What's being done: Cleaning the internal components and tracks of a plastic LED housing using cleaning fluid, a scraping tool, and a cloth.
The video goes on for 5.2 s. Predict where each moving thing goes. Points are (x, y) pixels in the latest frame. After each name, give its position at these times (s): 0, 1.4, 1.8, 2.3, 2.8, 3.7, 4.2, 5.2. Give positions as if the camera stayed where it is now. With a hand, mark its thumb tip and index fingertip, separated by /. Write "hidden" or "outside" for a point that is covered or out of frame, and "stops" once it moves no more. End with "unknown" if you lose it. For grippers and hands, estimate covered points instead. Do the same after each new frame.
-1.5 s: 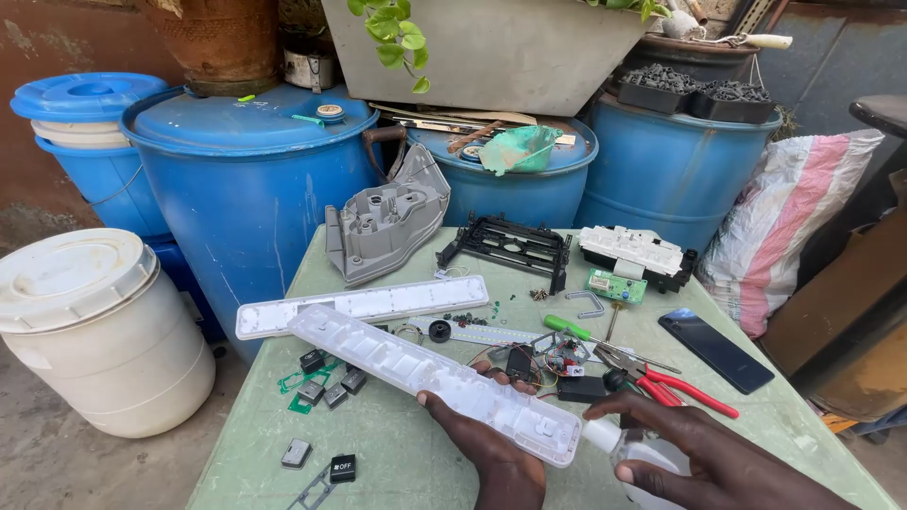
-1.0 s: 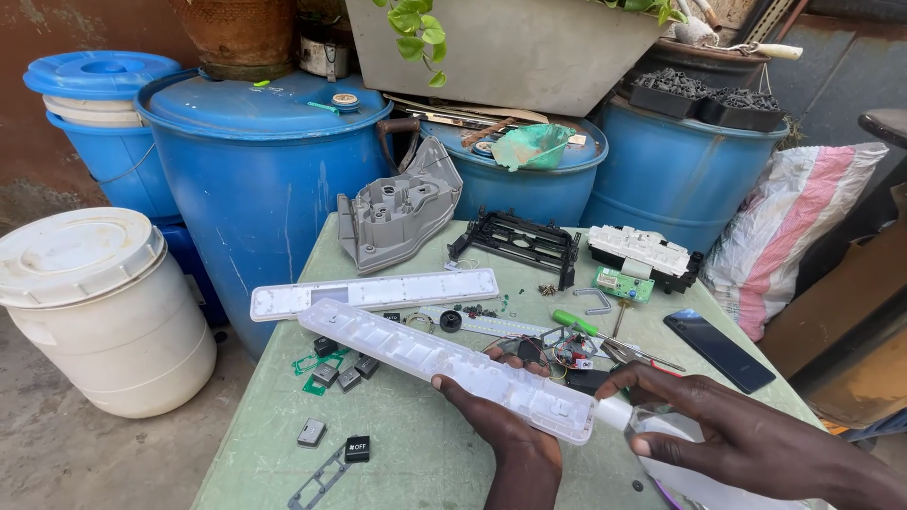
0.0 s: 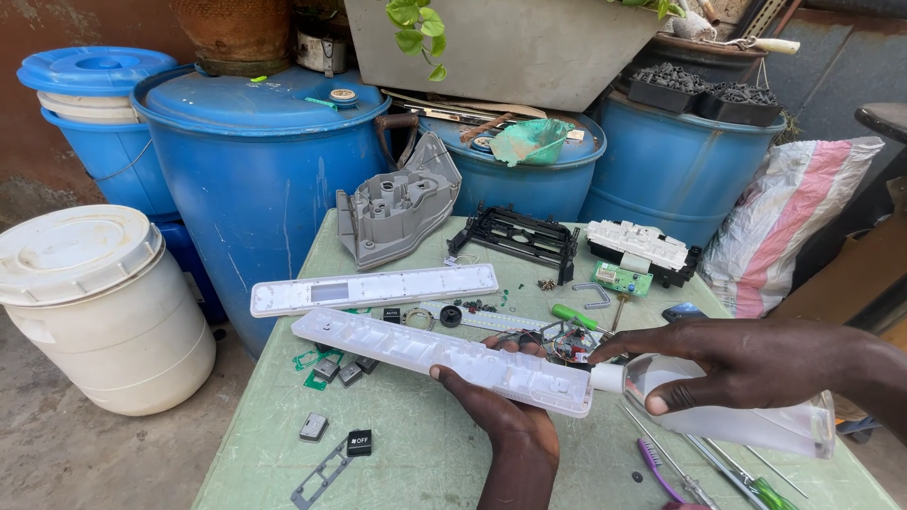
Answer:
long white ribbed plastic LED housing: (439, 360) (441, 356) (441, 356) (441, 356) (455, 346) (479, 328) (470, 330) (471, 331)
clear bottle with white cap: (720, 405) (715, 414) (720, 406) (713, 407) (697, 423) (615, 271) (570, 253) (562, 261)
left hand: (429, 376)/(494, 345) (430, 371)/(494, 345) (428, 372)/(492, 343) (428, 372)/(492, 343) (436, 364)/(505, 337) (458, 348)/(528, 345) stops
right hand: (651, 405)/(591, 349) (654, 412)/(591, 360) (656, 403)/(595, 347) (648, 400)/(593, 351) (648, 415)/(598, 354) (610, 261)/(631, 225) (557, 248)/(573, 217) (547, 268)/(563, 215)

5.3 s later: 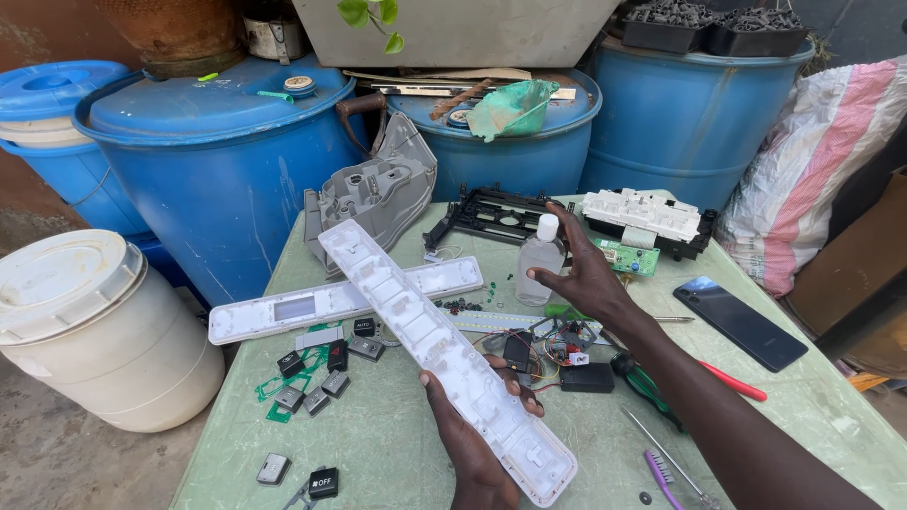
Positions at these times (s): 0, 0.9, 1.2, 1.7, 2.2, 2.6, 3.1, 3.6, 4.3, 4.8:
long white ribbed plastic LED housing: (439, 356) (474, 342) (461, 361) (486, 381) (485, 388) (492, 377) (536, 347) (541, 361) (529, 364) (524, 357)
clear bottle with white cap: (539, 264) (549, 289) stops
thin screwdriver with clear handle: (686, 480) outside outside outside outside outside outside outside outside outside
left hand: (419, 377)/(502, 365) (458, 390)/(536, 403) (451, 408)/(530, 421) (470, 424)/(556, 436) (471, 429)/(560, 440) (478, 434)/(569, 447) (517, 440)/(602, 459) (521, 446)/(606, 456) (511, 449)/(601, 461) (509, 443)/(597, 453)
right hand: (528, 272)/(548, 204) outside outside outside outside outside outside outside outside outside

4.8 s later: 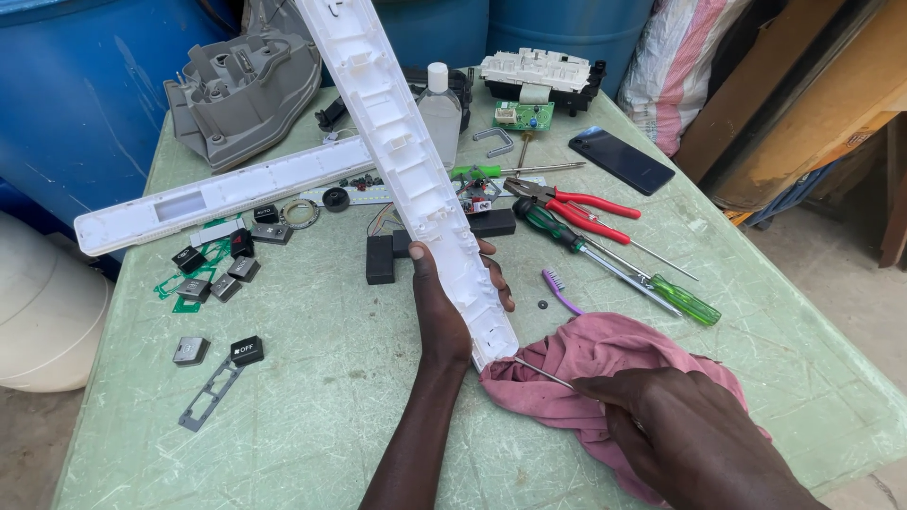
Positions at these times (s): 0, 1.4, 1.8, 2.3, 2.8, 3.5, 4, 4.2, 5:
long white ribbed plastic LED housing: (412, 173) (398, 179) (380, 177) (384, 181) (388, 177) (332, 183) (345, 180) (356, 177) (415, 168)
thin screwdriver with clear handle: (570, 385) (551, 382) (553, 395) (535, 391) (520, 395) (548, 415) (532, 404) (513, 393) (505, 392)
pink cloth: (621, 375) (625, 381) (637, 383) (634, 384) (635, 387) (636, 384) (631, 383) stops
left hand: (408, 252)/(490, 252) (395, 251)/(480, 251) (386, 254)/(473, 247) (386, 253)/(471, 246) (386, 250)/(471, 243) (340, 251)/(436, 225) (350, 251)/(445, 227) (363, 253)/(458, 230) (397, 251)/(491, 236)
right hand: (613, 412)/(573, 390) (583, 396)/(556, 379) (581, 419)/(551, 398) (574, 418)/(547, 404) (557, 428)/(520, 398) (567, 432)/(524, 403) (555, 422)/(514, 394) (551, 439)/(520, 393) (547, 434)/(498, 393)

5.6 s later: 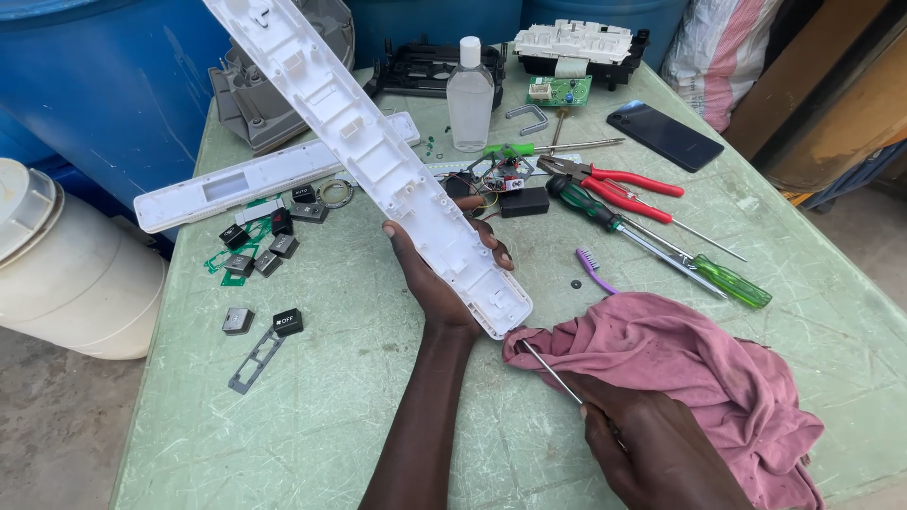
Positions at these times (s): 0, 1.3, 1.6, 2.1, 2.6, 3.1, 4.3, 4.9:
long white ribbed plastic LED housing: (380, 159) (364, 161) (375, 163) (423, 161) (415, 162) (382, 172) (437, 162) (440, 162)
thin screwdriver with clear handle: (574, 398) (562, 363) (557, 353) (542, 352) (544, 357) (570, 349) (541, 335) (542, 347)
left hand: (383, 230)/(480, 202) (370, 229)/(463, 198) (377, 226)/(470, 200) (406, 222)/(498, 209) (399, 221)/(492, 203) (373, 222)/(465, 199) (412, 212)/(500, 207) (413, 214)/(502, 208)
right hand: (589, 412)/(543, 365) (605, 399)/(570, 367) (598, 395)/(566, 362) (579, 379)/(544, 354) (578, 387)/(549, 359) (615, 377)/(575, 353) (602, 362)/(583, 376) (586, 366)/(551, 352)

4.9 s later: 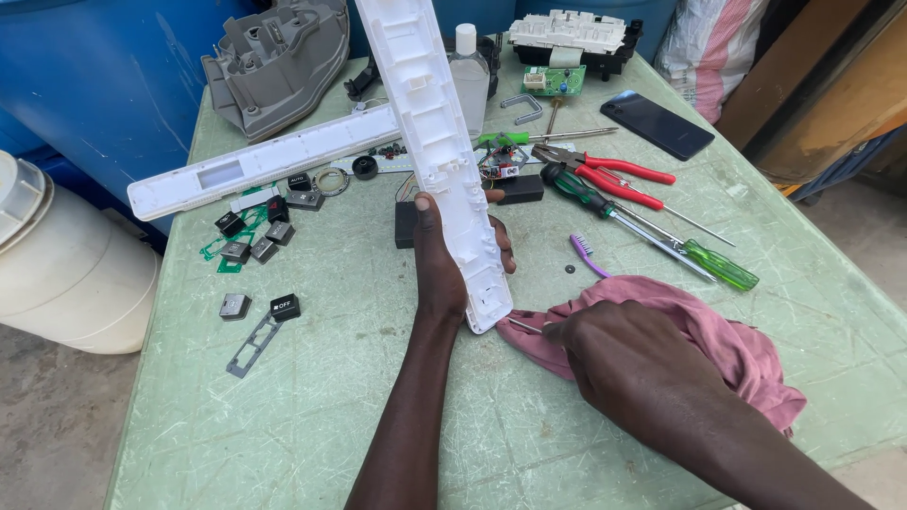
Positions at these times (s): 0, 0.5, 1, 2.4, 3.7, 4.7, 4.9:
long white ribbed plastic LED housing: (441, 149) (436, 157) (436, 155) (424, 159) (434, 144) (465, 129) (460, 129)
thin screwdriver with clear handle: (540, 331) (564, 351) (548, 347) (543, 350) (568, 378) (530, 362) (543, 371)
pink cloth: (675, 343) (656, 342) (656, 344) (658, 354) stops
left hand: (414, 200)/(501, 195) (411, 199)/(497, 194) (412, 202)/(496, 194) (406, 205)/(491, 193) (423, 217)/(506, 196) (449, 222)/(524, 201) (445, 219)/(524, 201)
right hand: (583, 349)/(549, 336) (597, 366)/(571, 353) (583, 370)/(555, 349) (574, 370)/(547, 354) (585, 389)/(551, 369) (568, 396)/(522, 363) (565, 386)/(515, 356)

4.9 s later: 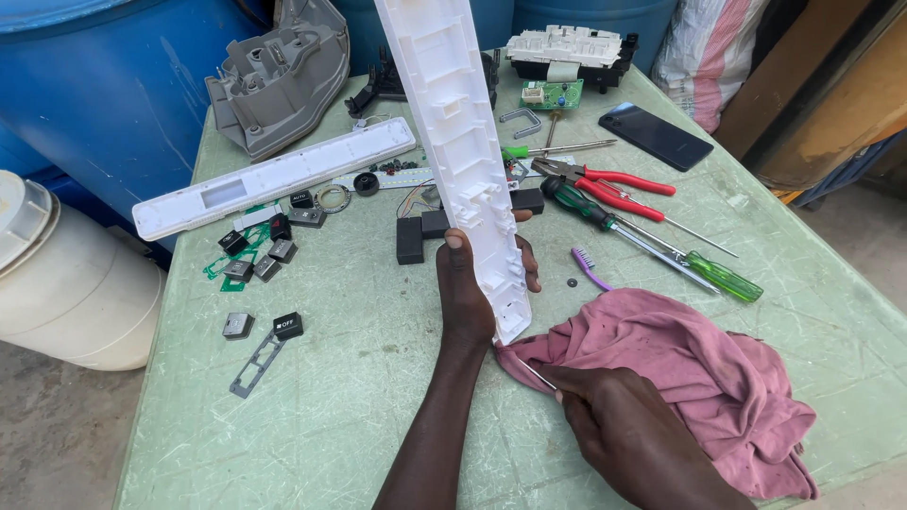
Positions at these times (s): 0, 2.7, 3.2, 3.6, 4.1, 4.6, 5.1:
long white ribbed plastic LED housing: (463, 147) (570, 233) (555, 238) (497, 149) (468, 112) (478, 179) (508, 165)
thin screwdriver with clear handle: (551, 387) (712, 195) (716, 171) (713, 192) (663, 255) (576, 286) (587, 314)
pink cloth: (672, 373) (594, 319) (594, 319) (594, 319) (594, 319) (594, 319) (639, 341)
left hand: (450, 237)/(528, 216) (406, 250)/(473, 285) (437, 269)/(464, 299) (402, 228)/(460, 232) (391, 206)/(461, 203) (452, 246)/(484, 242) (484, 234)/(517, 228)
right hand: (574, 403)/(523, 372) (721, 122)/(684, 143) (705, 133)/(686, 140) (706, 140)/(677, 135) (682, 268)/(654, 274) (544, 315)/(561, 314) (558, 342)/(551, 343)

